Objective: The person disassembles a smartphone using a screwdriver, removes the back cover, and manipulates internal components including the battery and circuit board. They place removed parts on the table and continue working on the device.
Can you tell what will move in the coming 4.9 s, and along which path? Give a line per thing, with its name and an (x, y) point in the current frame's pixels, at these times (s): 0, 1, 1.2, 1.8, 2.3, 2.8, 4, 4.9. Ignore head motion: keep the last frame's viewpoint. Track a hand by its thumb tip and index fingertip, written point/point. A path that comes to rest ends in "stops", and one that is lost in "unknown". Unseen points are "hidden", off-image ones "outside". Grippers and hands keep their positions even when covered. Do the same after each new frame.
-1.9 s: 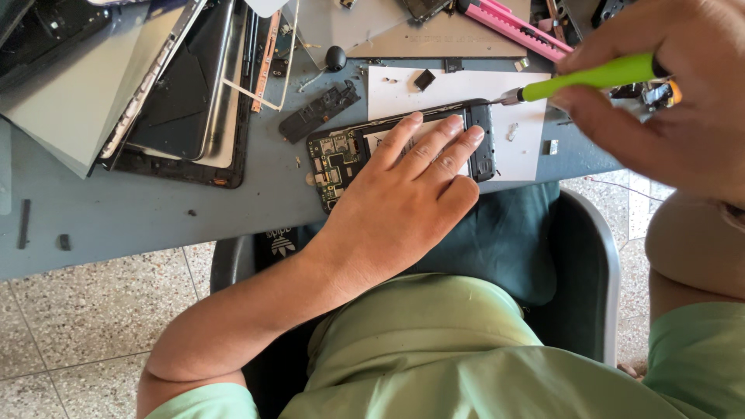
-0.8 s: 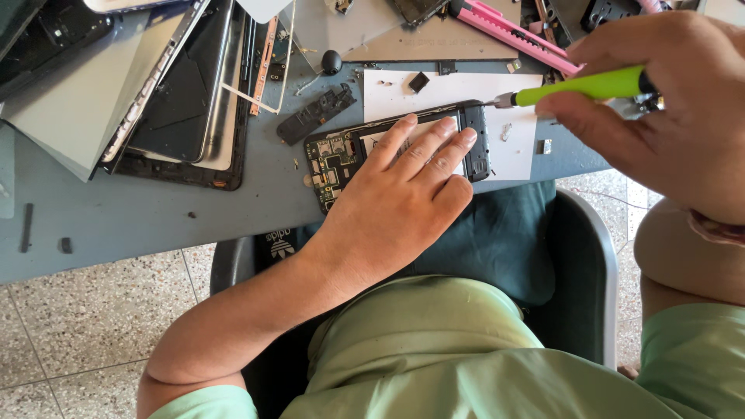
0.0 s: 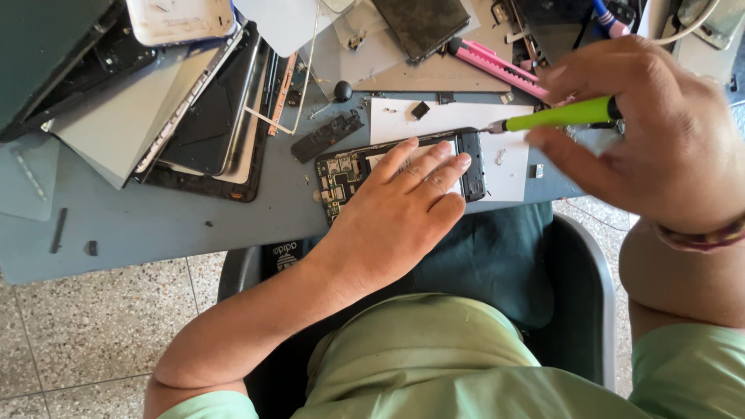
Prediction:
green precision screwdriver: (553, 116) (584, 156) (592, 191) (573, 204) (571, 205) (574, 205) (573, 206) (583, 174)
left hand: (446, 218)/(443, 204) (460, 207)/(452, 190) (464, 203)/(453, 186) (460, 202)/(449, 189) stops
right hand: (532, 125)/(577, 78) (560, 166)/(604, 121) (571, 191)/(639, 161) (551, 202)/(611, 177) (550, 202)/(605, 184) (554, 209)/(606, 184) (553, 208)/(601, 186) (570, 186)/(609, 153)

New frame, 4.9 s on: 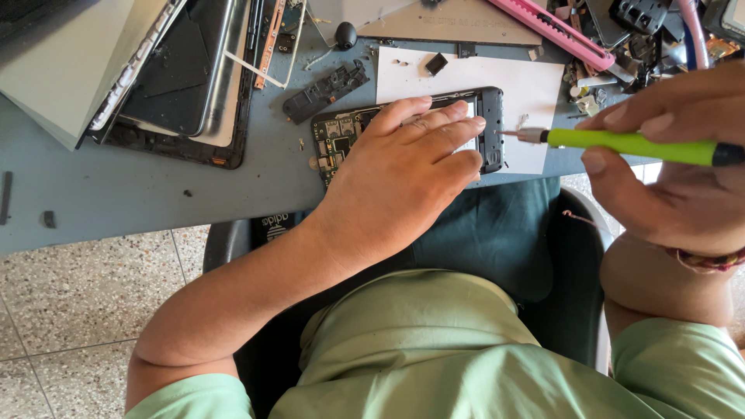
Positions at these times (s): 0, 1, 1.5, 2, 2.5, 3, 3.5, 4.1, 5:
green precision screwdriver: (617, 142) (589, 145) (585, 149) (561, 143) (581, 136) (588, 166) (594, 174) (603, 169) (591, 126)
left hand: (471, 179)/(469, 159) (457, 188)/(474, 153) (458, 188)/(475, 153) (459, 185)/(475, 152) (455, 187)/(475, 152) (470, 184)/(464, 155) (467, 180)/(462, 161) (469, 173)/(467, 152) (364, 226)/(353, 215)
right hand: (597, 156)/(656, 117) (566, 154)/(620, 118) (559, 156)/(604, 127) (533, 153)/(560, 127) (557, 144)/(604, 117) (566, 176)/(631, 146) (585, 187)/(648, 156) (603, 187)/(661, 155) (607, 111)/(631, 9)

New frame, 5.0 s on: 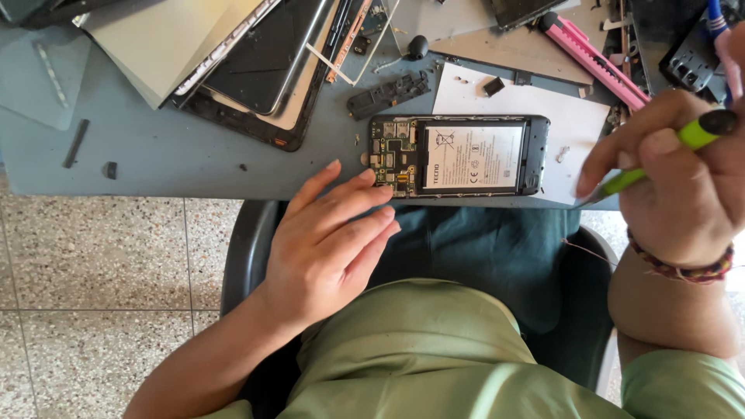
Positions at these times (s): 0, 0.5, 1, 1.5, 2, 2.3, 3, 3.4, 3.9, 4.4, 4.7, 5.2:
green precision screwdriver: (646, 166) (467, 397) (555, 256) (619, 154) outside outside (694, 112) (643, 124) (619, 207) (602, 201) (608, 189) (547, 208)
black plastic motherboard cover: (696, 58) (696, 58) (696, 58) (696, 58) (696, 58) (696, 58) (668, 47) (560, 93) (636, 125) (608, 119) (601, 133) (499, 204)
small round blue fingerprint sensor: hidden hidden hidden hidden hidden hidden hidden hidden (654, 131) (618, 124) (610, 138) (511, 204)
pink and blue toothbrush: (730, 56) (730, 56) (730, 56) (730, 56) (718, 68) hidden hidden hidden hidden hidden hidden hidden
left hand: (394, 231)/(388, 219) (406, 231)/(402, 220) (395, 225)/(391, 217) (393, 224)/(386, 214) (391, 225)/(387, 214) (391, 225)/(390, 214) (396, 223)/(393, 211) (402, 227)/(401, 207) (465, 154)/(474, 137) (490, 110)/(498, 92) (497, 131)/(515, 92) (491, 205)/(492, 182)
right hand: (668, 153)/(706, 57) outside outside (555, 164)/(577, 122) (719, 93)/(741, 93) outside (665, 79)/(679, 95) (583, 135)/(607, 101) (693, 155)/(616, 107) (651, 141)/(590, 100) (636, 160)/(593, 112) (530, 211)/(525, 198)

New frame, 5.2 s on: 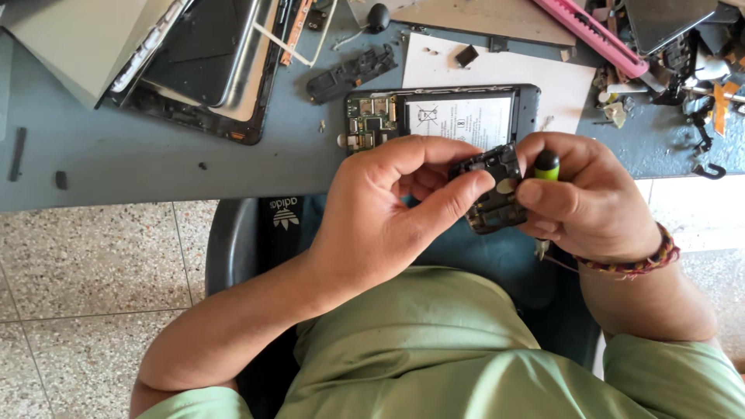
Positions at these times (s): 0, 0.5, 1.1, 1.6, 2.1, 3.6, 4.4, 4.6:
green precision screwdriver: (545, 186) (538, 183) (558, 177) (585, 200) (665, 187) (473, 157) (563, 151) (554, 136)
black plastic motherboard cover: (491, 189) (480, 180) (482, 174) (490, 170) (561, 61) (540, 45) stops
small round blue fingerprint sensor: (505, 185) (492, 178) (510, 172) (525, 167) (609, 146) (393, 131) stops
left hand: (482, 189)/(481, 163) (468, 168)/(474, 148) (475, 181)/(476, 157) (486, 171)/(485, 145) (553, 60)/outside (403, 194)/(392, 143) (410, 202)/(389, 142) (408, 202)/(392, 140)
right hand: (526, 191)/(520, 177) (513, 180)/(499, 185) (501, 174)/(523, 144) (540, 168)/(555, 165) (614, 152)/(639, 153) (437, 133)/(434, 113) (567, 153)/(587, 123) (547, 147)/(579, 104)

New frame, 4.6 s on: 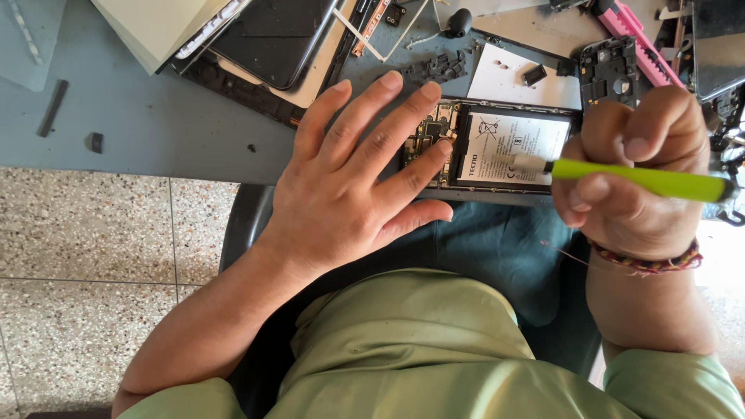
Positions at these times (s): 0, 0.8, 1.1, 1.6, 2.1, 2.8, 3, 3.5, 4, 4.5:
green precision screwdriver: (611, 176) (571, 184) (566, 183) (563, 184) (562, 184) (552, 184) (548, 183) (547, 185) stops
left hand: (444, 216)/(439, 152) (455, 217)/(437, 156) (452, 213)/(434, 151) (450, 209)/(433, 157) (453, 205)/(432, 157) (459, 202)/(443, 152) (458, 204)/(442, 151) (458, 201)/(439, 151) (463, 206)/(442, 150) (463, 207)/(441, 149)
right hand: (604, 186)/(642, 148) (508, 169)/(532, 159) (502, 168)/(525, 160) (502, 171)/(524, 162) (500, 170)/(524, 159) (491, 169)/(513, 160) (488, 168)/(510, 160) stops

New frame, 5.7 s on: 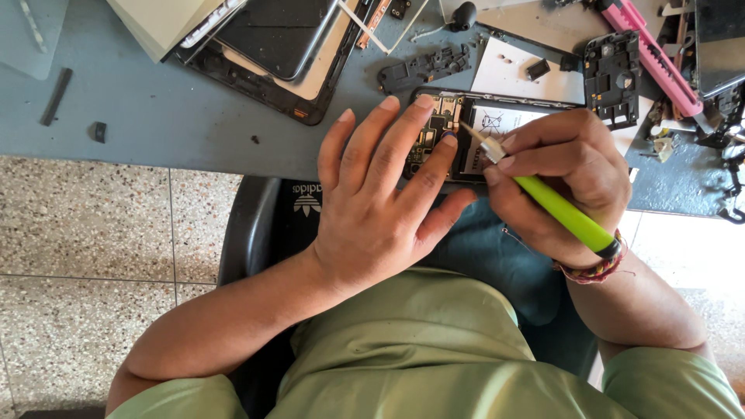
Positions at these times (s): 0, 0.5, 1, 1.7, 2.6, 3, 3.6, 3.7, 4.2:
green precision screwdriver: (545, 196) (516, 200) (500, 187) (554, 200) (651, 134) (688, 158) (593, 227) (567, 212) (492, 170)
black plastic motherboard cover: (611, 79) (611, 79) (611, 79) (611, 79) (606, 77) (594, 111) (495, 194) (482, 179) (438, 129)
left hand: (459, 191)/(447, 142) (452, 189)/(439, 148) (446, 185)/(435, 149) (447, 187)/(444, 145) (459, 189)/(449, 131) (454, 193)/(449, 141) (456, 237)/(474, 233) (454, 222)/(467, 219) (432, 188)/(439, 169)
right hand: (491, 167)/(513, 164) (489, 169)/(470, 139) (465, 166)/(448, 125) (519, 152)/(507, 127) (592, 124)/(644, 84) (611, 133)/(632, 106) (529, 192)/(526, 172) (525, 174)/(514, 154) (483, 140)/(462, 105)

